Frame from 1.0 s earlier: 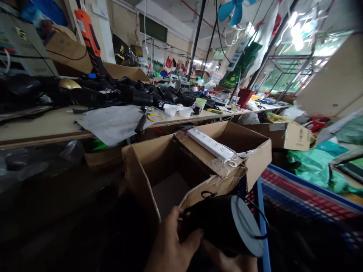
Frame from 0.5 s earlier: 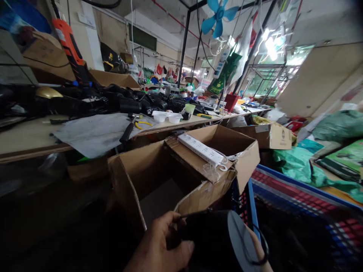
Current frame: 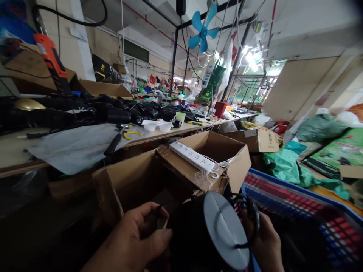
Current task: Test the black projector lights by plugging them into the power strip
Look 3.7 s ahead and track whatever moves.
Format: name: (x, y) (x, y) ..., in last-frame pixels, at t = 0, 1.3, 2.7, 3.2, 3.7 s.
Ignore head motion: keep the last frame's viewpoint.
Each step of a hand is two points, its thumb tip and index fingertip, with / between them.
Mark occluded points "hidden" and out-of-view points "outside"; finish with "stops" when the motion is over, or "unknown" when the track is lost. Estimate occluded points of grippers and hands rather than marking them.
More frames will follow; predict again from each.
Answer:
black projector light with cord: (209, 233) (167, 161) (179, 158) (167, 161) (160, 176)
left hand: (178, 226)/(166, 222) (151, 171)/(152, 169) (152, 172)/(151, 170) (152, 173)/(152, 170) (144, 181)/(140, 177)

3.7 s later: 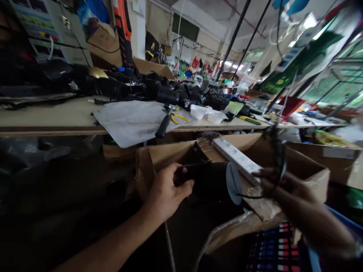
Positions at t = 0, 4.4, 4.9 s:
left hand: (197, 183)/(191, 176) outside outside
right hand: (263, 194)/(255, 178) outside unknown

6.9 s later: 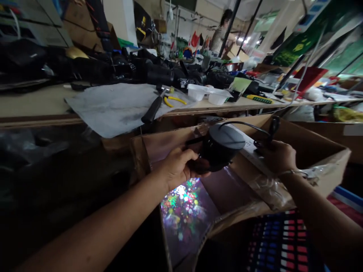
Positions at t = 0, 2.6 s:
black projector light with cord: (220, 148) (245, 222)
left hand: (198, 159)/(202, 154) outside/(235, 245)
right hand: (259, 146)/(261, 148) (256, 253)/(247, 203)

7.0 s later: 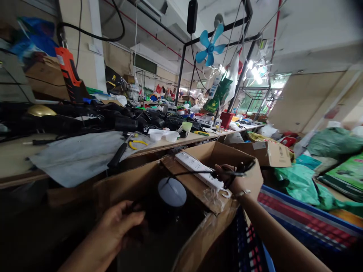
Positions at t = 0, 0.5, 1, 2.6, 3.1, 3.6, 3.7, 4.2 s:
black projector light with cord: (169, 202) (173, 202) (171, 180) (173, 188) (186, 190) (160, 207) (158, 207) (178, 266)
left hand: (148, 210)/(142, 207) (157, 207)/(152, 205) (155, 195)/(154, 193) (156, 197)/(153, 197) (153, 200)/(152, 196) (141, 212)/(136, 208) (143, 214)/(136, 209) outside
right hand: (216, 166)/(217, 174) (204, 160)/(207, 166) (202, 166)/(204, 166) unknown

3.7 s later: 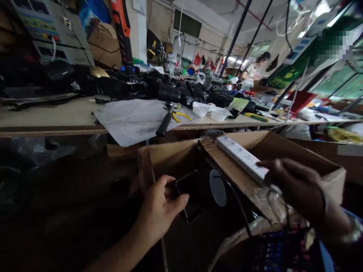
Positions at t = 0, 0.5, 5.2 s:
black projector light with cord: (205, 192) outside hidden
left hand: (191, 195)/(181, 186) outside (239, 230)/(208, 202)
right hand: (270, 165)/(260, 164) outside/(253, 252) (330, 213)/(317, 212)

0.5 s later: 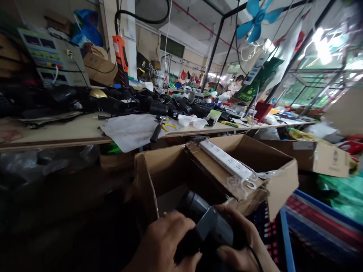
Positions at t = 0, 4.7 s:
left hand: (187, 251)/(196, 227) (199, 187)/(187, 182)
right hand: (222, 252)/(215, 210) (265, 185)/(261, 187)

